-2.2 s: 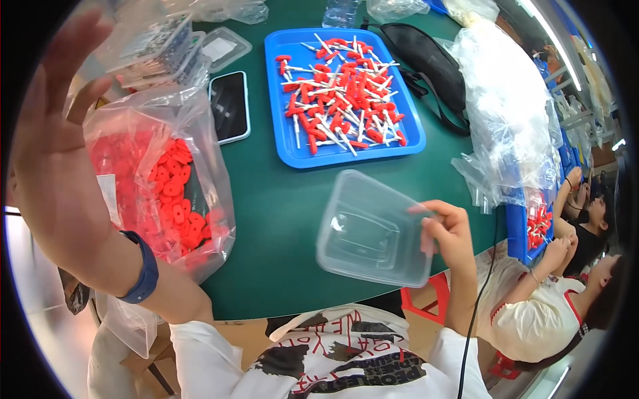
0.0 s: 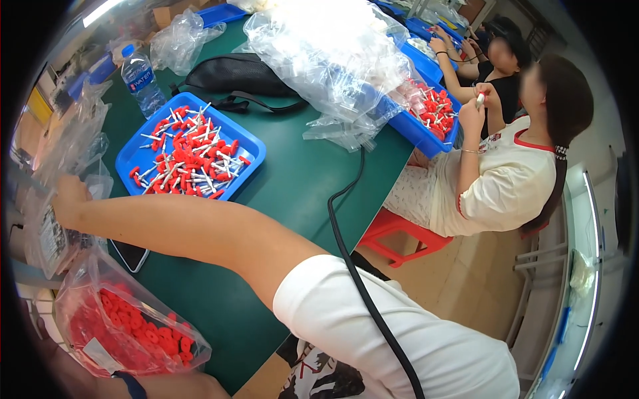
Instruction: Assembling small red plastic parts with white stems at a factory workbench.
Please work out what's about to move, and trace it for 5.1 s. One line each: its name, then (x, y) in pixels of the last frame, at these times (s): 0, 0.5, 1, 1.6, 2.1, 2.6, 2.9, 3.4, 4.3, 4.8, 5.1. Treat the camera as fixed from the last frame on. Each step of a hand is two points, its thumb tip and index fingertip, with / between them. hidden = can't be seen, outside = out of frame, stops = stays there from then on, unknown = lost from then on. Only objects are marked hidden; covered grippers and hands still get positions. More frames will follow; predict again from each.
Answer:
clear tub of white stems: (54, 235) (126, 246) (266, 266) (265, 268) (261, 271) (259, 272) (258, 273) (259, 273) (260, 273) (261, 274) (260, 261)
clear lid with white label: (47, 235) (121, 249) (266, 266) (272, 261) (270, 257) (266, 257) (263, 258) (264, 257) (261, 260) (260, 265) (257, 255)
right hand: (58, 200)/(62, 193) (135, 187)/(150, 193) (288, 228)/(297, 229) (322, 295)/(293, 272) (319, 300)/(294, 271) (322, 295)/(298, 267) (321, 297)/(299, 268) (324, 287)/(298, 265) (326, 282)/(301, 258) (322, 286)/(300, 265) (318, 282)/(311, 252)

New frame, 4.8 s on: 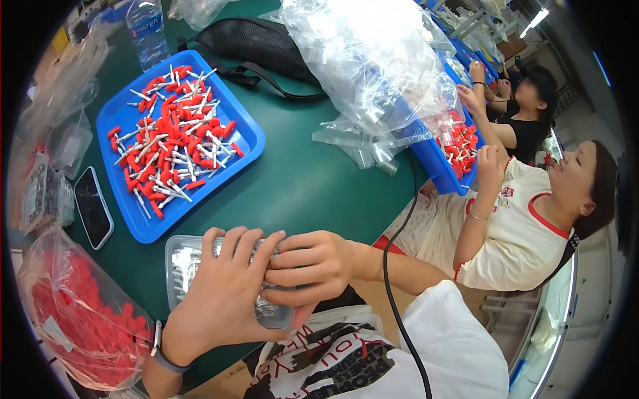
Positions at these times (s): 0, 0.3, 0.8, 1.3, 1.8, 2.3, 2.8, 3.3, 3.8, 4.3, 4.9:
empty clear plastic tub: (70, 143) (70, 143) (70, 143) (70, 143) (70, 143) (70, 143) (70, 143) (70, 147) (65, 80) (113, 71) (109, 81)
clear tub of white stems: (230, 283) (229, 271) (225, 254) (243, 244) (250, 241) (251, 246) (255, 247) (253, 248) (251, 248) (249, 252) (252, 255)
clear lid with white label: (229, 284) (229, 272) (225, 255) (114, 201) hidden (32, 130) (63, 88) (86, 90) (86, 90) hidden hidden
left hand: (286, 327)/(276, 235) (286, 316)/(280, 232) (268, 272)/(273, 241) (76, 223)/(78, 207) unknown
right hand: (292, 319)/(273, 293) (290, 317)/(290, 285) (281, 293)/(284, 285) (283, 302)/(289, 293) (290, 288)/(302, 285) (290, 295)/(302, 291) (292, 296)/(305, 291) (290, 298)/(302, 291) (289, 298)/(300, 292) (287, 302)/(299, 295) (289, 305)/(301, 296)

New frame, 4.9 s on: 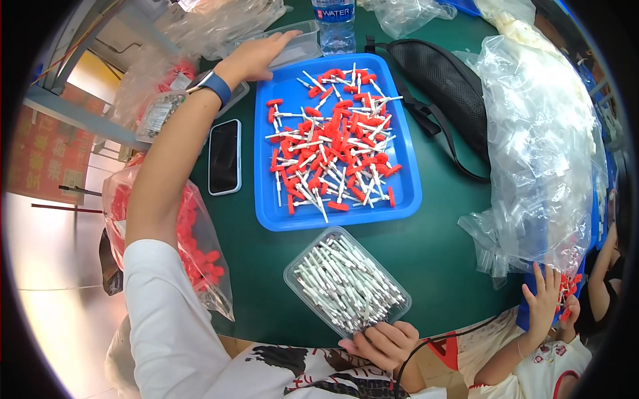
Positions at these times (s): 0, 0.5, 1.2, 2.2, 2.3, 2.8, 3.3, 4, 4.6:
empty clear plastic tub: (280, 48) (284, 48) (230, 72) (224, 87) stops
clear tub of white stems: (347, 283) (346, 284) (347, 281) (364, 272) (363, 271) (310, 273) stops
left hand: (269, 72)/(297, 33) (288, 68)/(293, 49) (214, 91)/(221, 80) (222, 79)/(221, 50) (217, 124)/(210, 100) (187, 247)/(179, 233) (182, 241)/(179, 233) (177, 307)/(188, 264) (228, 202)/(242, 169)
right hand: (346, 338)/(359, 338) (345, 338)/(358, 338) (347, 336)/(360, 338) (410, 311)/(414, 302) (409, 311)/(412, 302) (380, 304)/(387, 289) (354, 191)/(357, 181) (311, 266)/(314, 251) (326, 264)/(320, 264)

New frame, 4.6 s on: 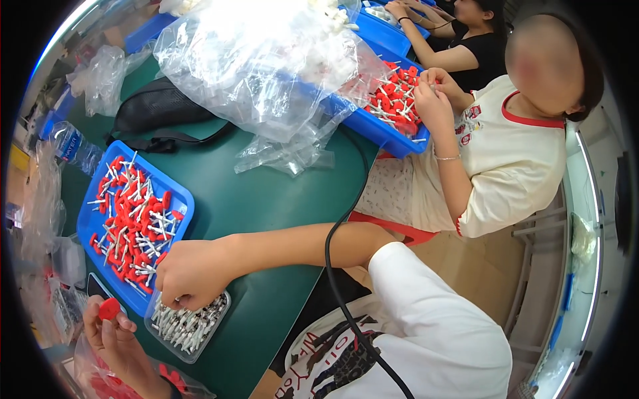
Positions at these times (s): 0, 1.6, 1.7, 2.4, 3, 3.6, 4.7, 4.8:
red plastic wing part: (109, 309) (124, 285) (115, 288) (136, 284) (152, 280) (139, 284) (153, 287) (154, 286)
white stem with metal tip: hidden hidden (157, 251) (146, 263) (146, 265) (152, 274) (157, 285) (158, 283)
left hand: (102, 319)/(92, 295) (117, 296)/(117, 270) (110, 297)/(108, 271) (141, 299)/(124, 280) (154, 302)/(141, 284) (128, 302)/(129, 275) (153, 306)/(140, 290) (156, 306)/(140, 291)
right hand: (189, 301)/(187, 305) (163, 271)/(155, 275) (161, 250)/(158, 247) (153, 269)/(143, 262) (148, 267)/(140, 262) (156, 276)/(152, 272) (161, 283)/(158, 277) (162, 283)/(158, 278)

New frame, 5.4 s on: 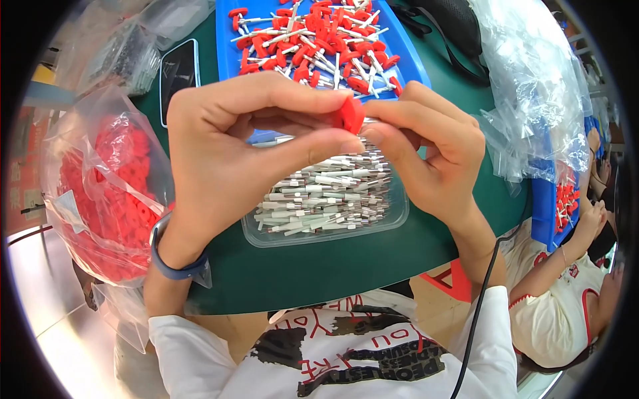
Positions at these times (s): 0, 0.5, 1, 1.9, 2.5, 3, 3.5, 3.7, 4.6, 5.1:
empty clear plastic tub: (178, 18) (178, 18) (178, 18) (178, 18) (178, 18) (178, 18) (178, 18) (178, 18) outside (414, 10)
red plastic wing part: (350, 116) (369, 53) (388, 83) stops
white stem with metal tip: (369, 122) (389, 59) hidden hidden hidden hidden hidden hidden hidden hidden
empty clear plastic tub: (126, 319) (126, 319) (126, 319) (126, 319) (124, 309) (117, 325) (111, 20) outside outside (407, 11)
left hand: (332, 142)/(334, 98) (169, 78)/(174, 35) (129, 197)/(125, 196) (90, 349)/(88, 341) (106, 320)/(117, 311) (104, 329)/(104, 320) (78, 26)/(84, 26) outside outside (139, 251)/(113, 228)
right hand: (362, 135)/(368, 118) (404, 68)/(402, 58) (394, 81)/(389, 58) (375, 121)/(363, 105) (371, 120)/(359, 107) (363, 136)/(353, 121) (349, 149)/(341, 141) (342, 162)/(333, 156) (377, 122)/(393, 54) (433, 70)/(429, 30)

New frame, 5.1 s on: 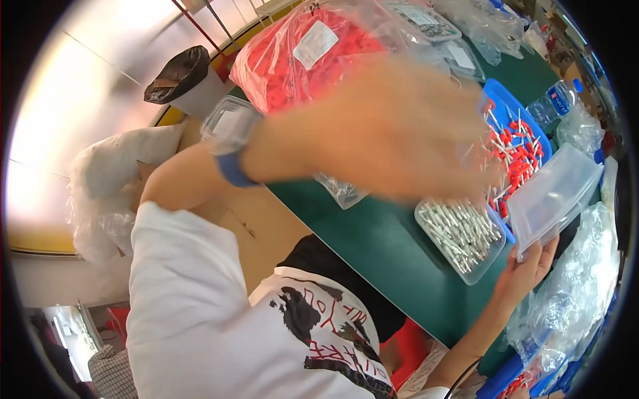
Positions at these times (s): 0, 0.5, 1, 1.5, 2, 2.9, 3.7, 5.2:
empty clear plastic tub: (554, 199) (539, 192) (519, 183) (510, 185) (505, 195) (482, 33) (461, 44) (461, 44)
red plastic wing part: hidden hidden hidden hidden hidden hidden (477, 175) (541, 117)
empty clear plastic tub: (551, 197) (535, 189) (512, 181) (501, 181) (497, 193) (481, 27) (459, 38) (459, 38)
stack of clear labelled lids: (231, 124) (229, 136) (169, 64) (474, 7) (444, 49) (444, 49) hidden hidden
left hand: (440, 154)/(456, 138) (196, 135)/(192, 149) (127, 70)/(133, 69) outside (439, 2)/outside (460, 11)/(445, 13) (482, 168)/(495, 174) (532, 110)/(546, 105)
right hand: (536, 232)/(550, 214) (532, 223)/(543, 203) (524, 220)/(536, 201) (523, 224)/(536, 205) (521, 228)/(538, 209) (512, 227)/(543, 208) (479, 230)/(489, 225) (559, 216)/(566, 205)

